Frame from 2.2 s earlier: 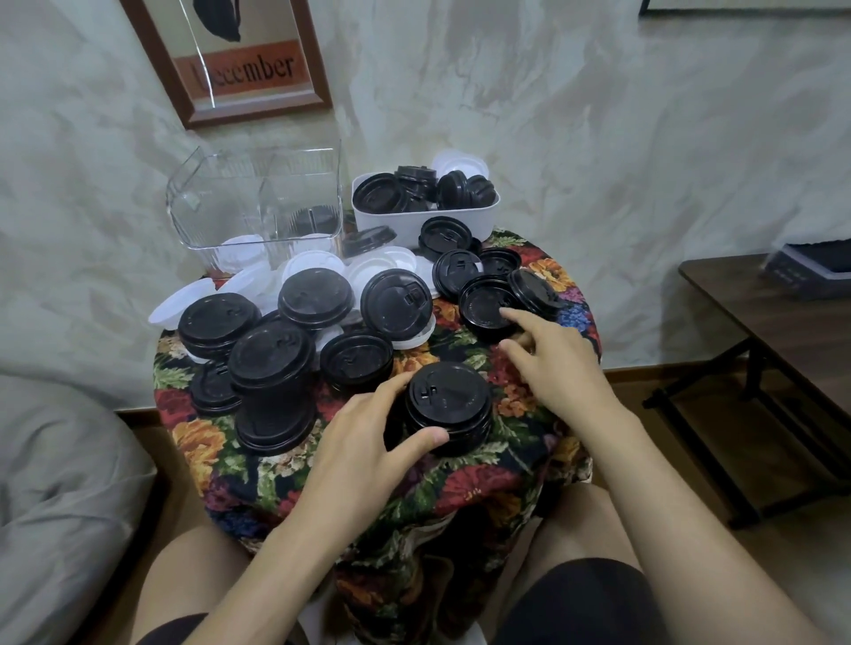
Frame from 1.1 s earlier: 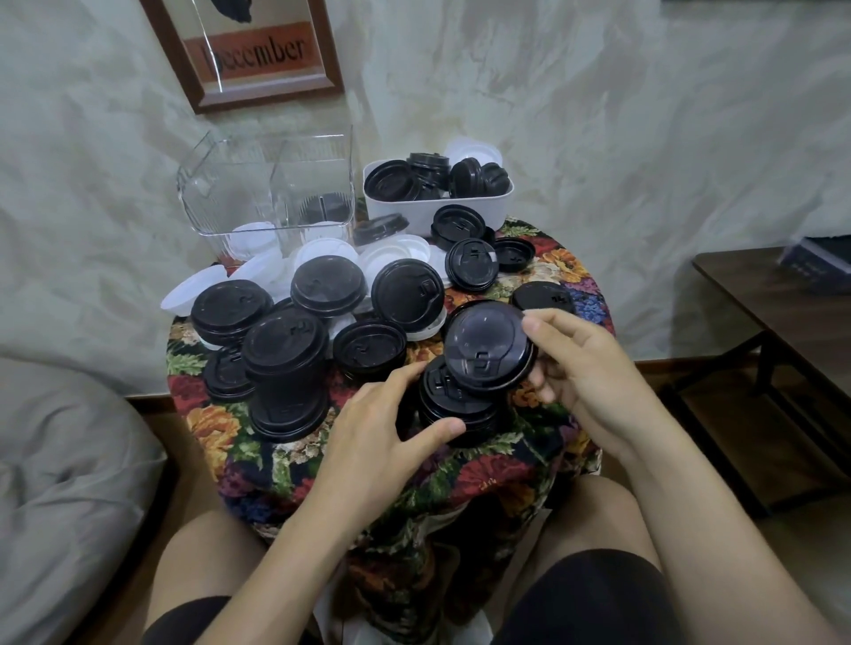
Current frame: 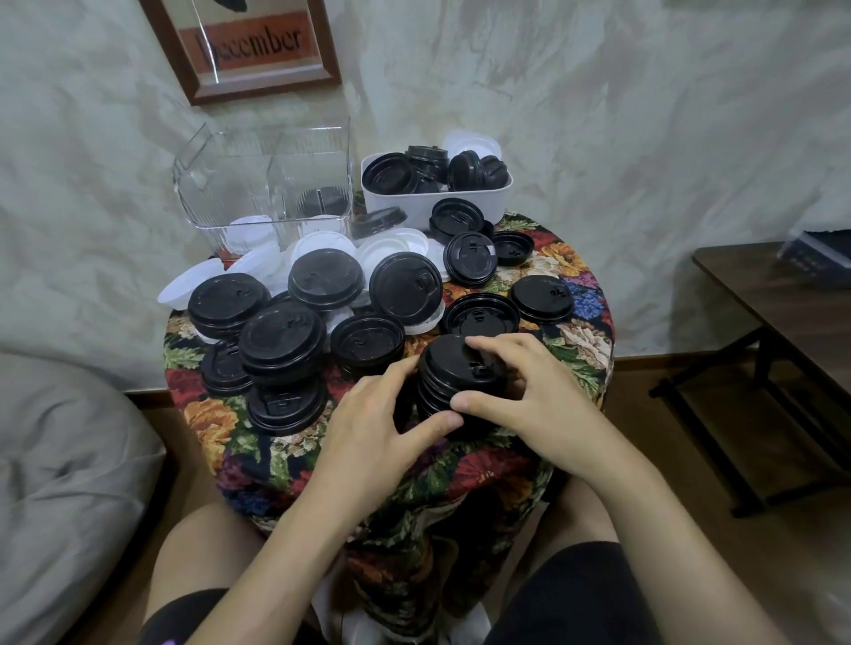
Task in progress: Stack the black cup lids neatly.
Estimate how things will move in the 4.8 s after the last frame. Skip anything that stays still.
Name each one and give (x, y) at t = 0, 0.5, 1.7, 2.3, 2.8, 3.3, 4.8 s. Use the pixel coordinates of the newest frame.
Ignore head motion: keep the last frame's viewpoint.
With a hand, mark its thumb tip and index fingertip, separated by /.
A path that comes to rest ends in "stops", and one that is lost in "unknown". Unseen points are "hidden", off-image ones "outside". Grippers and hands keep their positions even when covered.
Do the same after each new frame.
black cup lid: (480, 315) (480, 315) (480, 315) (479, 323) (494, 291) (508, 322) (462, 376)
left hand: (458, 417)/(428, 355) (441, 397)/(430, 343) (451, 401)/(430, 339) stops
right hand: (451, 395)/(461, 335) (464, 407)/(452, 354) (504, 352)/(493, 324) (488, 344)/(500, 339) (528, 299)/(524, 322) (530, 320)/(535, 357) (469, 414)/(473, 336)

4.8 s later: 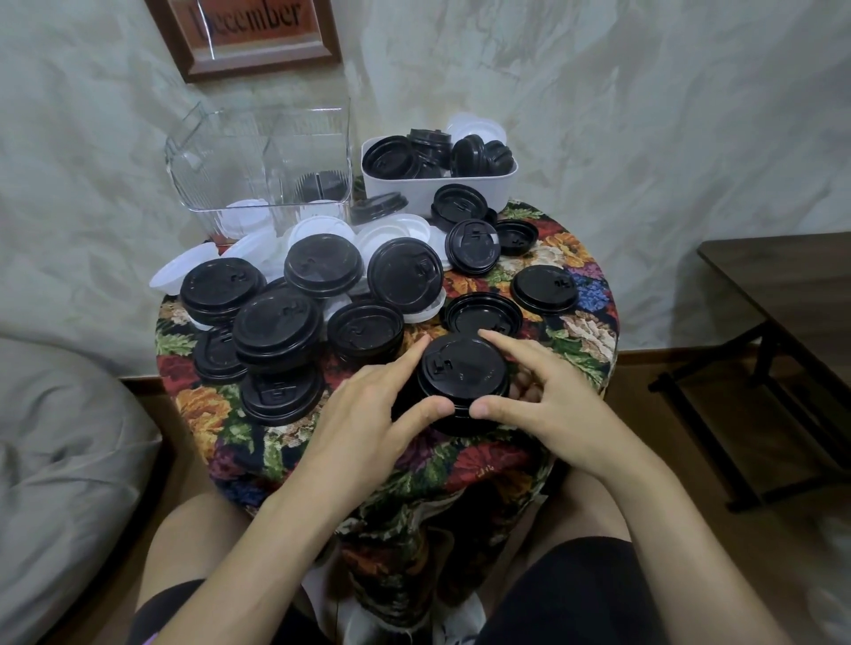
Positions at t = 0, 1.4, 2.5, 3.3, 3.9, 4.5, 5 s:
black cup lid: (481, 315) (489, 323) (461, 359) (462, 360) (469, 351) stops
left hand: (449, 397)/(425, 329) (452, 398)/(428, 330) (442, 388)/(419, 317) (438, 389)/(426, 332) (467, 372)/(444, 309) (470, 384)/(447, 312) (471, 381)/(445, 311)
right hand: (469, 406)/(474, 325) (535, 310)/(518, 325) (465, 381)/(465, 325) (458, 404)/(471, 322) (477, 391)/(478, 313) (491, 377)/(475, 321) (527, 301)/(538, 274)

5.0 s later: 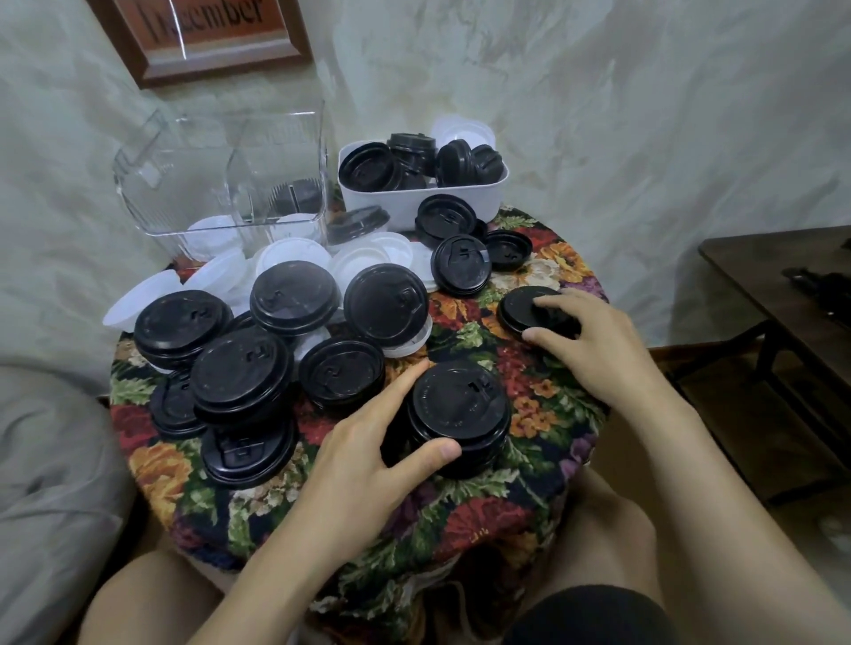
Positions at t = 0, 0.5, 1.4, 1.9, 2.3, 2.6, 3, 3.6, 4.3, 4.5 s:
black cup lid: (531, 311) (466, 393) (456, 402) (456, 405) (455, 406) (456, 409) (456, 408) (456, 408) hidden hidden
black cup lid: (386, 303) (386, 303) (386, 303) (386, 303) (386, 303) (386, 303) (386, 303) (381, 308) (459, 366) (460, 387)
left hand: (458, 444)/(428, 355) (456, 451)/(426, 359) (460, 474)/(426, 361) (458, 471)/(432, 368) (459, 478)/(432, 374) (459, 475)/(429, 369) (457, 459)/(427, 357) (456, 453)/(427, 358) (457, 457)/(428, 367) (455, 454)/(420, 354)
right hand: (521, 331)/(532, 298) (462, 442)/(463, 378) (443, 446)/(451, 360) (445, 449)/(439, 352) (439, 453)/(440, 354) (434, 454)/(446, 353) (457, 405)/(451, 351) (401, 303)/(414, 287) (482, 323)/(462, 333) (471, 340)/(455, 342)

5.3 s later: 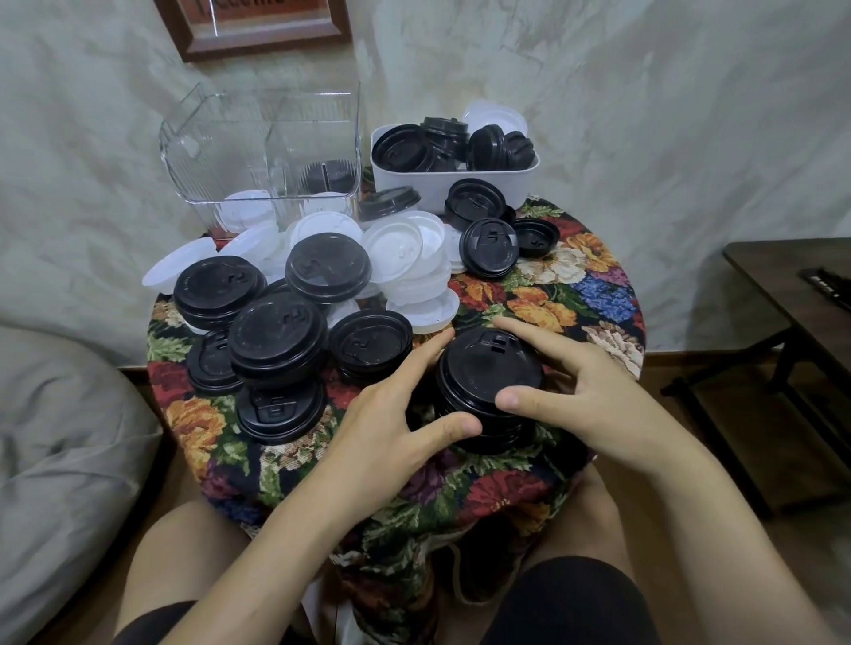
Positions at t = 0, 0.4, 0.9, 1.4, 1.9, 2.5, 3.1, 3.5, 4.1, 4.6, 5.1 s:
black cup lid: (489, 370) (489, 367) (490, 374) (489, 346) stops
small black cup lid: (488, 247) (488, 247) (488, 247) (488, 247) (488, 247) (492, 248) (491, 264) (495, 281) (493, 302) stops
left hand: (486, 420)/(457, 325) (473, 398)/(460, 329) (476, 418)/(458, 336) (501, 375)/(474, 304) (501, 376)/(476, 307) (502, 377)/(472, 304) (502, 377)/(479, 305) (500, 378)/(468, 306) (503, 378)/(486, 307) (506, 405)/(480, 311) (499, 407)/(449, 306)
right hand: (496, 406)/(486, 316) (491, 404)/(482, 318) (485, 422)/(483, 327) (514, 388)/(519, 309) (532, 284)/(520, 270) (521, 247)/(484, 208) (509, 249)/(505, 236) (512, 265)/(509, 253) (541, 287)/(527, 290) (511, 351)/(493, 319) (399, 184)/(401, 164)

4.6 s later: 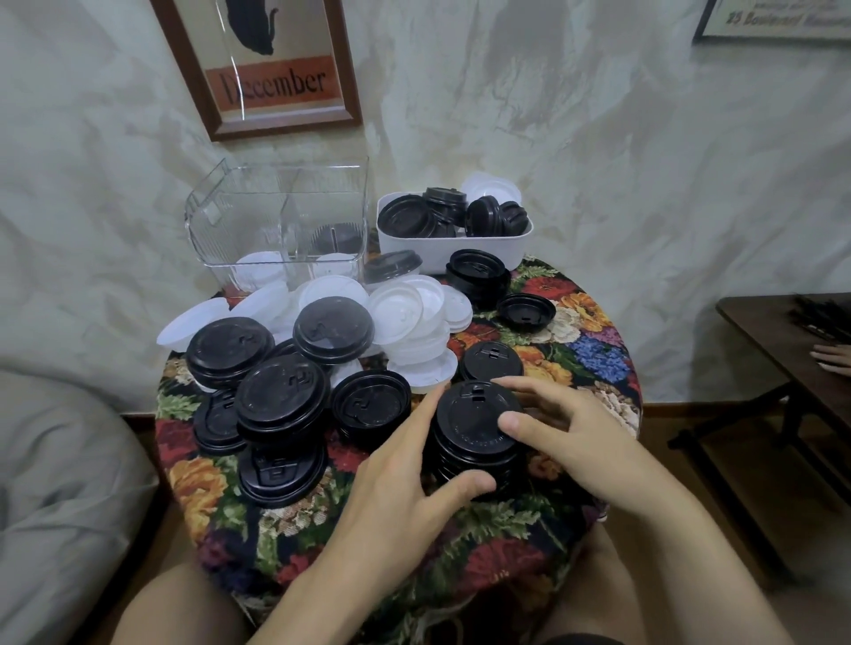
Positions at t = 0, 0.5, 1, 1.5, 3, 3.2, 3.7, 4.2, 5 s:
black cup lid: (392, 265) (392, 265) (389, 267) (456, 263) (485, 423) (485, 426) (483, 433) stops
left hand: (500, 473)/(474, 380) (493, 475)/(445, 373) (494, 473)/(442, 369) (491, 472)/(440, 372) (501, 489)/(477, 400) (501, 495)/(476, 407) (497, 499)/(465, 404) (489, 492)/(445, 378) (377, 438)/(378, 423)
right hand: (504, 418)/(488, 384) (401, 252)/(403, 234) (392, 271)/(402, 263) (476, 284)/(482, 264) (490, 462)/(471, 385) (494, 469)/(476, 391) (484, 479)/(472, 380) (478, 484)/(484, 383) (483, 482)/(492, 387)

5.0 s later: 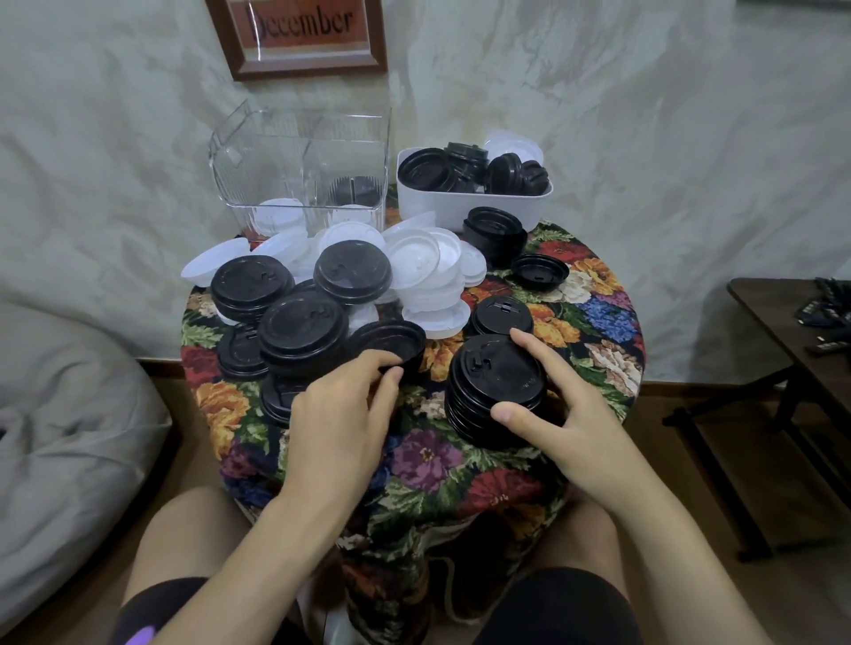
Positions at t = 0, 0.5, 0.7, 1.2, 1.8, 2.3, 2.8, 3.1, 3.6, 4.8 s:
black cup lid: (387, 343) (421, 337) (419, 328) (419, 321) (409, 316) (409, 316) (393, 323) (390, 325) (368, 344) (364, 348)
grayish black cup lid: (352, 271) (352, 271) (352, 271) (352, 271) (361, 252) (476, 359) (474, 358) (475, 358) (474, 361) (472, 364)
left hand: (393, 371)/(394, 358) (411, 367)/(412, 340) (455, 371)/(452, 333) (457, 363)/(448, 332) (377, 273)/(344, 229) (471, 393)/(476, 321) (467, 408)/(440, 316) (468, 419)/(434, 315) (464, 415)/(437, 326) (428, 384)/(423, 329)
right hand: (493, 411)/(506, 328) (472, 428)/(505, 326) (483, 411)/(509, 324) (473, 417)/(496, 325) (452, 420)/(475, 324) (456, 420)/(503, 308) (472, 395)/(490, 328) (467, 392)/(489, 331) (460, 399)/(476, 322) (462, 410)/(477, 323)

